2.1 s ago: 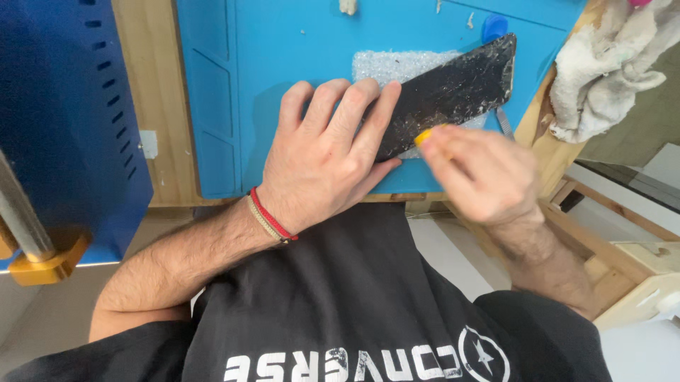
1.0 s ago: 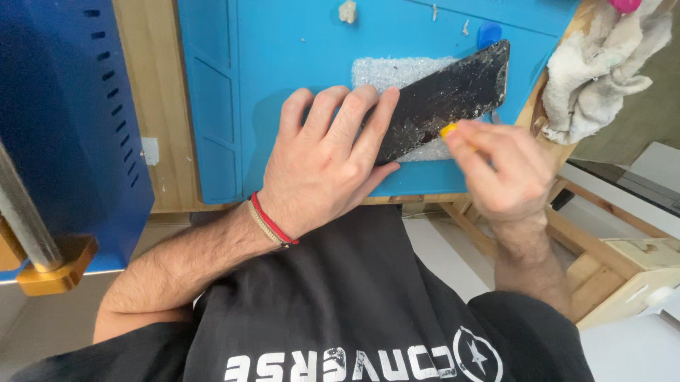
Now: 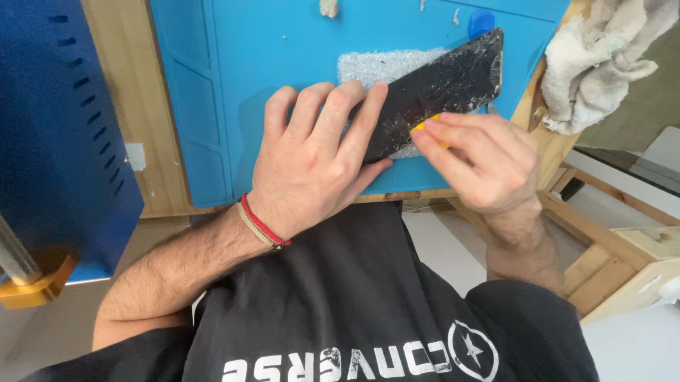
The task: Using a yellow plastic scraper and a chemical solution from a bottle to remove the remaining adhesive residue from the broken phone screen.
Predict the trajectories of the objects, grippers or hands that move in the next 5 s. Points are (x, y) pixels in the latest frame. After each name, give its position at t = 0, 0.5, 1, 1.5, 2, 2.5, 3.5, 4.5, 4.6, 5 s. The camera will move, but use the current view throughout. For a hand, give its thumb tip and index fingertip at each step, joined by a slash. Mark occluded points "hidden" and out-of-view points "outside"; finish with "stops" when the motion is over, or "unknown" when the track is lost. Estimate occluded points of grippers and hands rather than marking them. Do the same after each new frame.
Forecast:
yellow plastic scraper: (428, 125) (390, 135) (400, 113) (433, 93) (409, 113) (390, 128) (399, 109) (414, 84) (384, 118) (396, 101)
left hand: (394, 153)/(381, 84) (387, 147)/(378, 86) (386, 150)/(377, 88) (386, 162)/(376, 86) (388, 157)/(376, 87) (389, 153)/(376, 88) (385, 150)/(375, 87) (386, 159)/(374, 87) (376, 148)/(373, 88) (385, 156)/(375, 86)
right hand: (429, 121)/(426, 127) (397, 140)/(391, 139) (396, 134)/(388, 136) (431, 108)/(411, 111) (424, 119)/(402, 120) (394, 137)/(389, 137) (398, 132)/(389, 133) (410, 109)/(396, 107) (384, 139)/(379, 139) (403, 116)/(385, 117)

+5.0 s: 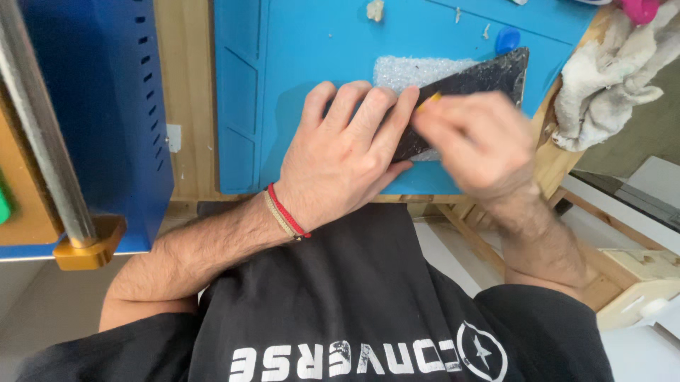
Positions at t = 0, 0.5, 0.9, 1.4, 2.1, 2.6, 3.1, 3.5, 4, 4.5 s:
yellow plastic scraper: (429, 103) (418, 114) (424, 109) (431, 94) (430, 110) (427, 115) (429, 116) (405, 118) (496, 150) (424, 196)
broken black phone screen: (452, 106) (453, 107) (451, 106) (452, 105) (450, 107) (445, 114) (447, 112) (445, 112) (442, 120) (436, 118)
left hand: (410, 157)/(411, 88) (406, 154)/(411, 89) (408, 147)/(411, 88) (412, 157)/(410, 87) (398, 170)/(409, 91) (384, 159)/(410, 86) (402, 153)/(401, 81) (403, 143)/(395, 91) (396, 159)/(393, 94) (390, 155)/(400, 145)
right hand: (436, 117)/(416, 118) (423, 123)/(411, 126) (420, 131)/(413, 135) (423, 120)/(412, 119) (431, 119)/(419, 119) (432, 122)/(417, 121) (435, 125)/(417, 122) (406, 125)/(397, 127) (486, 156)/(494, 121) (415, 204)/(402, 177)

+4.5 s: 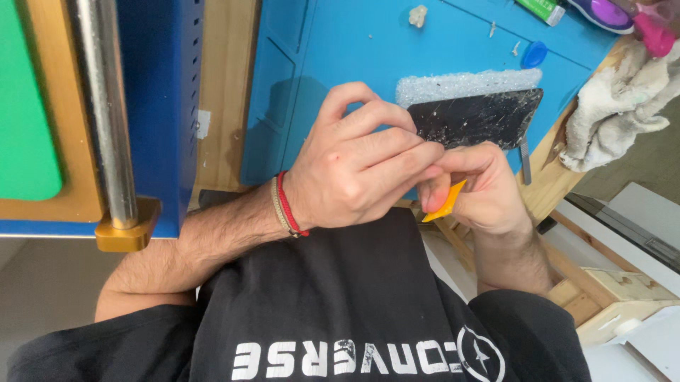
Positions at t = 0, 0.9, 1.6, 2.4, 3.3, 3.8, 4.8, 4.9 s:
yellow plastic scraper: (445, 202) (495, 207) (438, 207) (466, 197) (454, 111) (442, 120) (454, 106) (456, 105)
left hand: (428, 158)/(436, 149) (422, 153)/(451, 100) (432, 170)/(432, 168) (394, 173)/(456, 87) (416, 154)/(454, 78) stops
right hand: (437, 208)/(425, 181) (488, 213)/(455, 163) (433, 213)/(427, 171) (452, 195)/(450, 179) (456, 122)/(440, 120) (437, 130)/(427, 128) (430, 139)/(422, 138) (439, 120)/(431, 126)

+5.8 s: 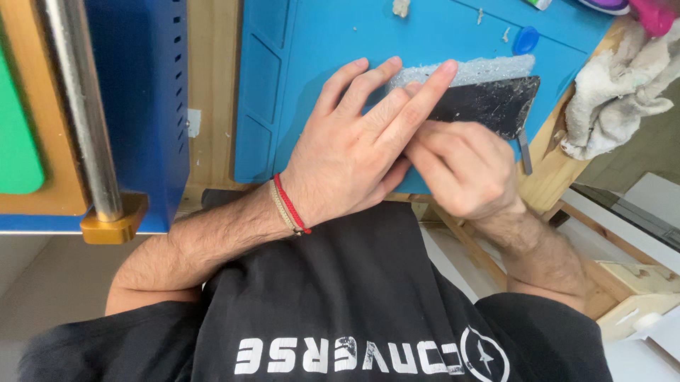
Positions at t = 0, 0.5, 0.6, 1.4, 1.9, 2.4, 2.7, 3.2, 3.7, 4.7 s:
yellow plastic scraper: (455, 108) (459, 114) (466, 126) hidden hidden (452, 98) (444, 103) (451, 98) (437, 110) hidden
right hand: (422, 129)/(413, 128) (497, 104)/(464, 106) (480, 106)/(468, 108) (426, 134)/(416, 130) (421, 139)/(411, 136) (433, 124)/(426, 121) (427, 132)/(421, 127) (437, 118)/(426, 116) (431, 126)/(420, 124) (420, 145)/(410, 138)

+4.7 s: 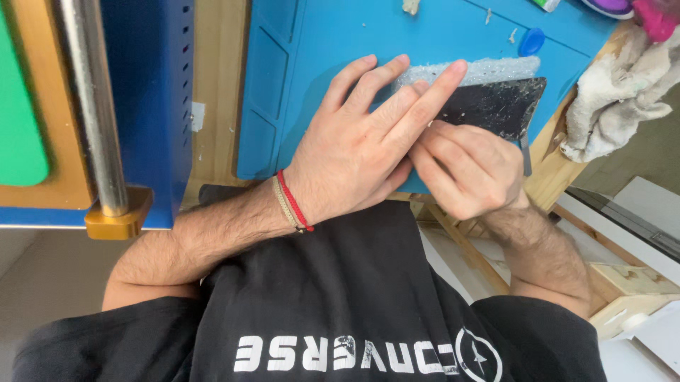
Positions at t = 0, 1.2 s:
left hand: (411, 133)/(455, 71) (410, 149)/(455, 70)
right hand: (426, 145)/(414, 138) (431, 132)/(426, 131)

